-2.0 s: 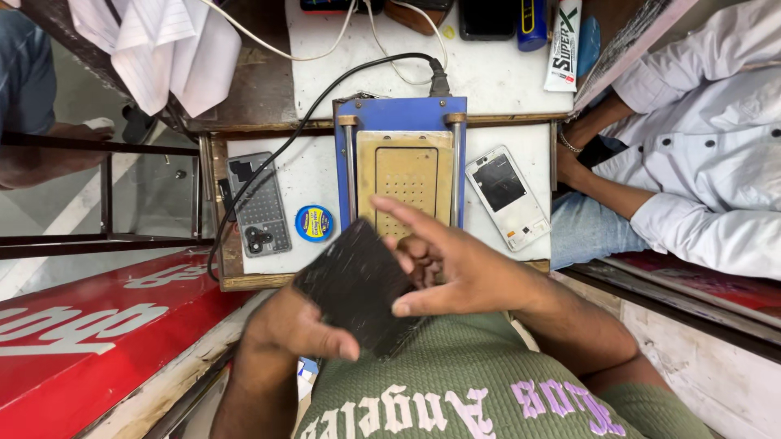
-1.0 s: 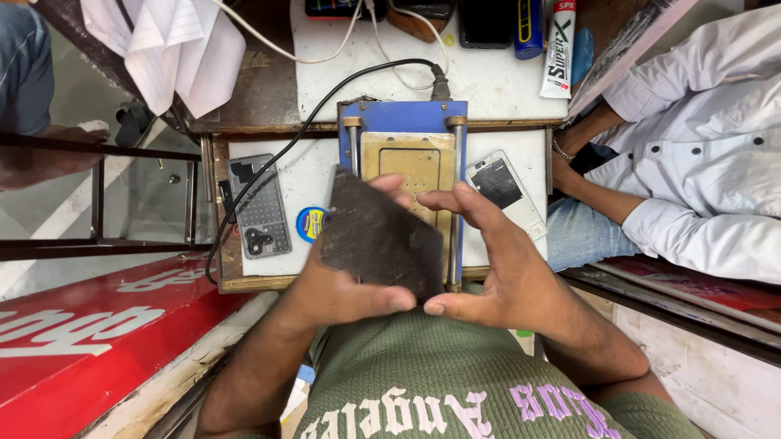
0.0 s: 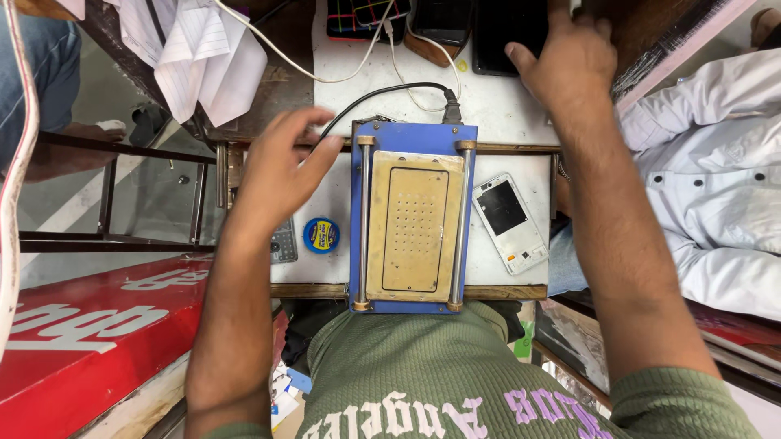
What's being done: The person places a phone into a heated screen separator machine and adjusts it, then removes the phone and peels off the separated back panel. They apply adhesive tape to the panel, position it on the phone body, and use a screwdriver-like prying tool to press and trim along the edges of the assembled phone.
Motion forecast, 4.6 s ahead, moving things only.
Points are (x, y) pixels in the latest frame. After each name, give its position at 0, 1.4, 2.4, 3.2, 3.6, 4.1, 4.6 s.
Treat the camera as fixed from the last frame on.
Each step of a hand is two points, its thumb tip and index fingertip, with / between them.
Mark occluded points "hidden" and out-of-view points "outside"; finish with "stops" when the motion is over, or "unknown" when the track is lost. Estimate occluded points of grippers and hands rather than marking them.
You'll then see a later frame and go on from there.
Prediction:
cracked black phone screen: (532, 22) (541, 35) stops
blue screen separator machine: (412, 217) (450, 224) (378, 234) (336, 199) (335, 197) (354, 191) (354, 189)
left hand: (336, 142)/(330, 115) (393, 157)/(400, 141) (281, 250)/(293, 218) (251, 243)/(262, 215) (251, 243)/(260, 207) (285, 239)/(291, 217) (284, 236)/(289, 215)
right hand: (511, 45)/outside (494, 197)/(500, 145) (436, 91)/(414, 71) (472, 180)/(468, 169) (481, 203)/(464, 187) (486, 195)/(479, 173) (491, 193)/(484, 169)

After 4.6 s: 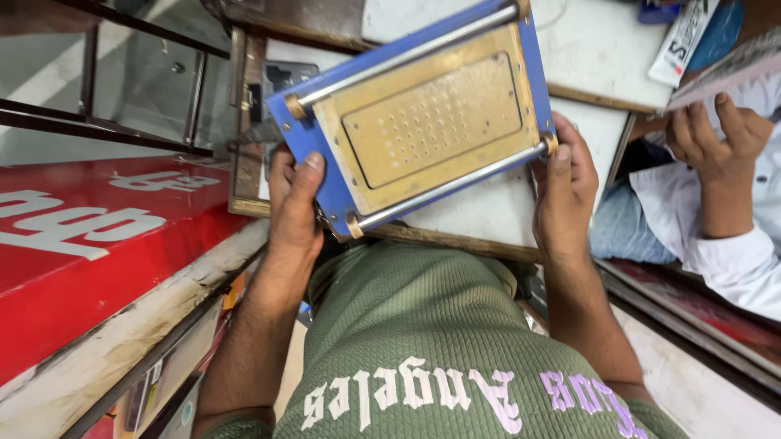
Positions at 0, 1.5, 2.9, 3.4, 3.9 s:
blue screen separator machine: (417, 116) (402, 118) (254, 108) (285, 91) (266, 1)
left hand: (314, 160)/(316, 133) (308, 167)/(307, 137) (189, 214)/(206, 168) (207, 191)/(226, 157) (206, 116)/(222, 91)
right hand: (564, 150)/(556, 118) (533, 190)/(546, 166) outside unknown

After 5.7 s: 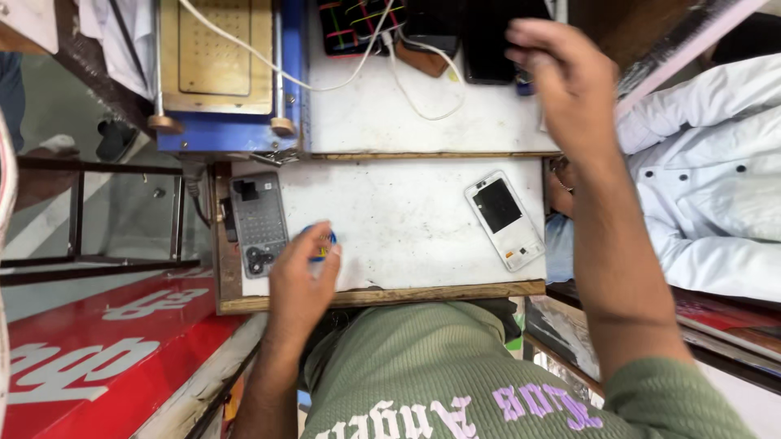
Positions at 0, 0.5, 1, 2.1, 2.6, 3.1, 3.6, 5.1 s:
cracked black phone screen: (525, 17) (508, 82) (490, 152) (479, 239) (531, 253) (522, 250) (515, 249) (503, 262)
left hand: (334, 247)/(324, 223) (383, 258)/(378, 233) (401, 258)/(402, 232) (398, 244)/(405, 231) (415, 304)/(417, 286) (411, 291)/(414, 283) (408, 279)/(408, 271) (405, 270)/(404, 265)

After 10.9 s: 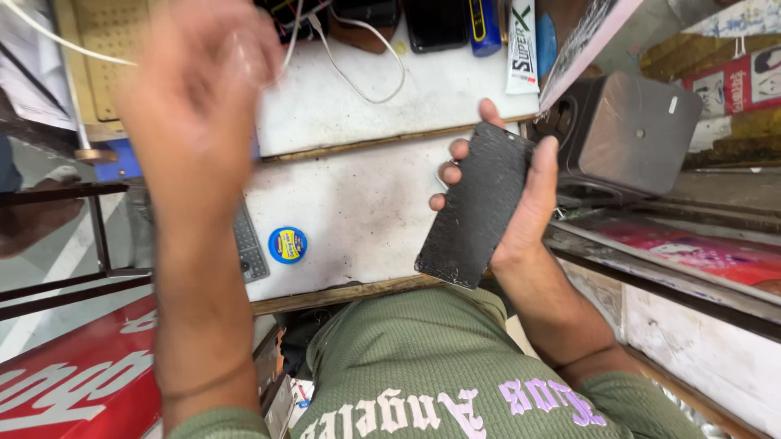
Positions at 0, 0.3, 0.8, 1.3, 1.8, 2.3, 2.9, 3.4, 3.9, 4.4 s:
cracked black phone screen: (475, 205) (448, 219) (362, 265) (369, 261) (387, 245) (393, 250) (415, 198) (391, 218) (373, 217) (365, 212)
right hand: (558, 141)/(486, 111) (522, 150)/(437, 125) (437, 233)/(383, 193) (408, 283)/(395, 248) (420, 273)/(410, 245) (424, 285)/(399, 218) (465, 222)/(402, 190) (428, 229)/(389, 199) (403, 217)/(390, 190) (392, 240)/(377, 192)

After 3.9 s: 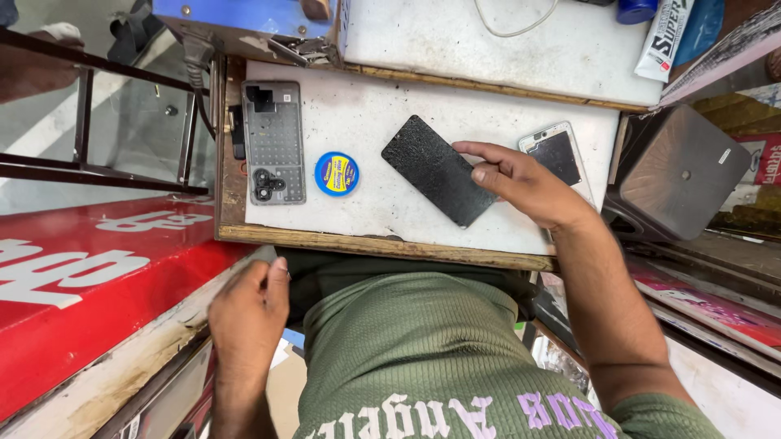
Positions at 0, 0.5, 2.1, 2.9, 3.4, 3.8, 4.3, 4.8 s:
cracked black phone screen: (439, 171) (443, 159) (458, 150) (463, 151) (466, 155) (506, 235) (513, 252) (493, 245)
round blue wire spool with yellow label: (336, 173) (338, 173) (320, 116) stops
left hand: (281, 265)/(272, 276) (356, 199)/(346, 149) (376, 213)/(372, 201) (438, 180)/(474, 134) (444, 191)/(482, 138) (473, 285)/(521, 217) (475, 314)/(520, 238) (459, 301)/(498, 232)
right hand: (473, 180)/(460, 148) (454, 201)/(461, 141) unknown

